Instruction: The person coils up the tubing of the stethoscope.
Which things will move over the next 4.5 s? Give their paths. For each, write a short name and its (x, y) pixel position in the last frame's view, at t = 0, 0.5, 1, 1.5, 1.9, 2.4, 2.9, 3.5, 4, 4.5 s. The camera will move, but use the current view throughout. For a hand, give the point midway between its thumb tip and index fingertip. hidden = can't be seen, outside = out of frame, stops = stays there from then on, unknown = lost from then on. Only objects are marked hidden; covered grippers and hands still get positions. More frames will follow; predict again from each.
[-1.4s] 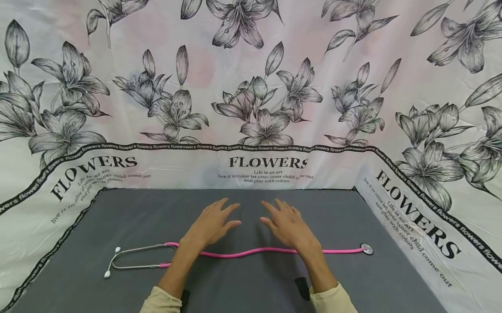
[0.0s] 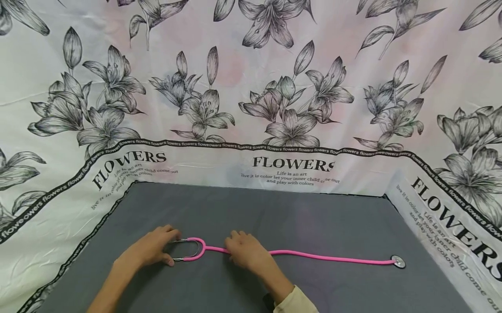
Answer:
pink stethoscope: (224, 250) (255, 194) (282, 165) (283, 168) (284, 171) (275, 182) (269, 185) (268, 184) (269, 182) (273, 185)
left hand: (185, 251) (214, 195) (245, 167) (245, 169) (246, 170) (253, 176) (267, 183) (263, 181) stops

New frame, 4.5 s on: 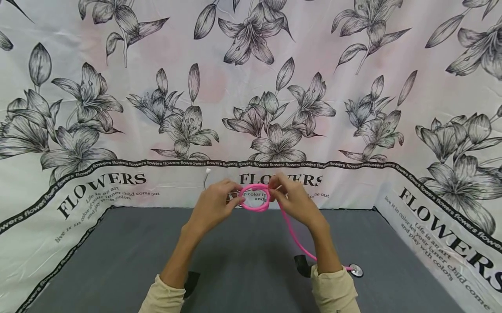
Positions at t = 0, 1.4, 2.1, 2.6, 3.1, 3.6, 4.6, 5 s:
pink stethoscope: (257, 197) (247, 186) (245, 187) (247, 187) (245, 188) (245, 191) (255, 201) (258, 201)
left hand: (248, 195) (236, 186) (235, 186) (238, 185) (237, 184) (239, 187) (253, 198) (256, 200)
right hand: (272, 190) (270, 198) (262, 200) (258, 207) (254, 225) (252, 232) (261, 195) (266, 188)

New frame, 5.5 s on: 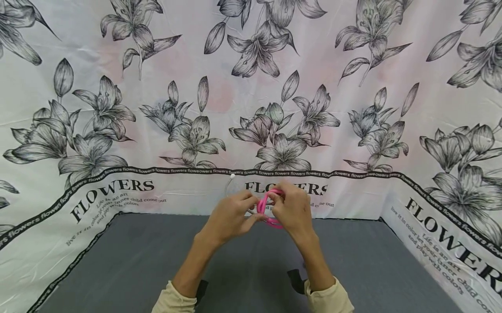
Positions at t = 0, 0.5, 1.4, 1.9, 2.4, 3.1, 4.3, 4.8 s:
pink stethoscope: (264, 206) (263, 207) (266, 207) (261, 196) (258, 193) (256, 189) stops
left hand: (266, 212) (264, 211) (264, 205) (255, 192) (251, 187) (249, 183) (250, 184) (255, 187)
right hand: (273, 192) (273, 192) (280, 193) (266, 202) (257, 205) (253, 211) (257, 216) (262, 201)

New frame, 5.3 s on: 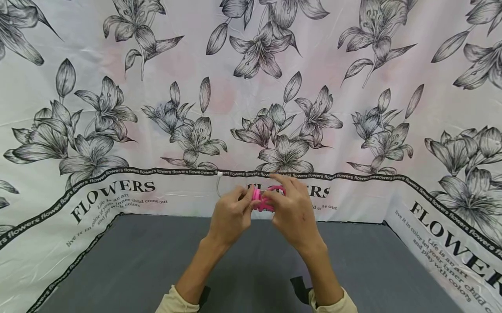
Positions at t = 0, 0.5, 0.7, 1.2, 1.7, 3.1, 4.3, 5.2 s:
pink stethoscope: (260, 198) (262, 204) (263, 206) (266, 209) (271, 215) (267, 201) (261, 195) (256, 193)
left hand: (262, 194) (267, 202) (269, 204) (270, 207) (273, 212) (263, 194) (255, 186) (253, 185)
right hand: (267, 198) (271, 197) (271, 198) (277, 197) (282, 196) (273, 203) (262, 208) (262, 224)

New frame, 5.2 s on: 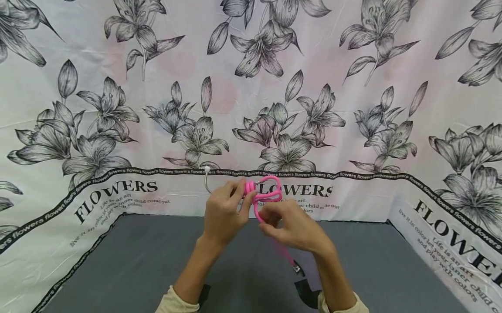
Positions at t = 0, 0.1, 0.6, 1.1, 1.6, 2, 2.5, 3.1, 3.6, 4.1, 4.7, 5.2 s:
pink stethoscope: (258, 193) (259, 193) (263, 203) (264, 207) (270, 215) (274, 219) (270, 211) (259, 193) (250, 187) (249, 187) (256, 190) (263, 195)
left hand: (255, 185) (258, 187) (266, 197) (268, 207) (274, 218) (276, 219) (273, 208) (256, 189) (249, 185) (249, 184) (257, 188) (265, 192)
right hand: (264, 224) (267, 220) (274, 200) (274, 197) (282, 199) (286, 197) (281, 196) (263, 210) (256, 212) (260, 200) (274, 186) (278, 192)

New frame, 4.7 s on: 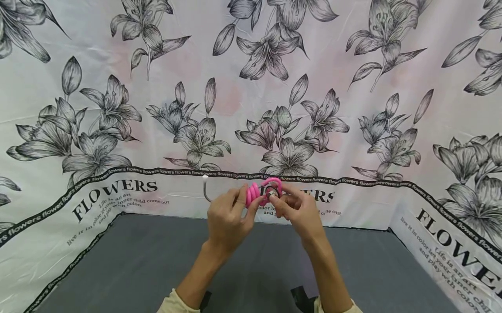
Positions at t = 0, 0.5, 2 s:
pink stethoscope: (258, 193) (265, 199) (275, 259)
left hand: (260, 191) (268, 196) (276, 258)
right hand: (277, 190) (281, 196) (302, 200)

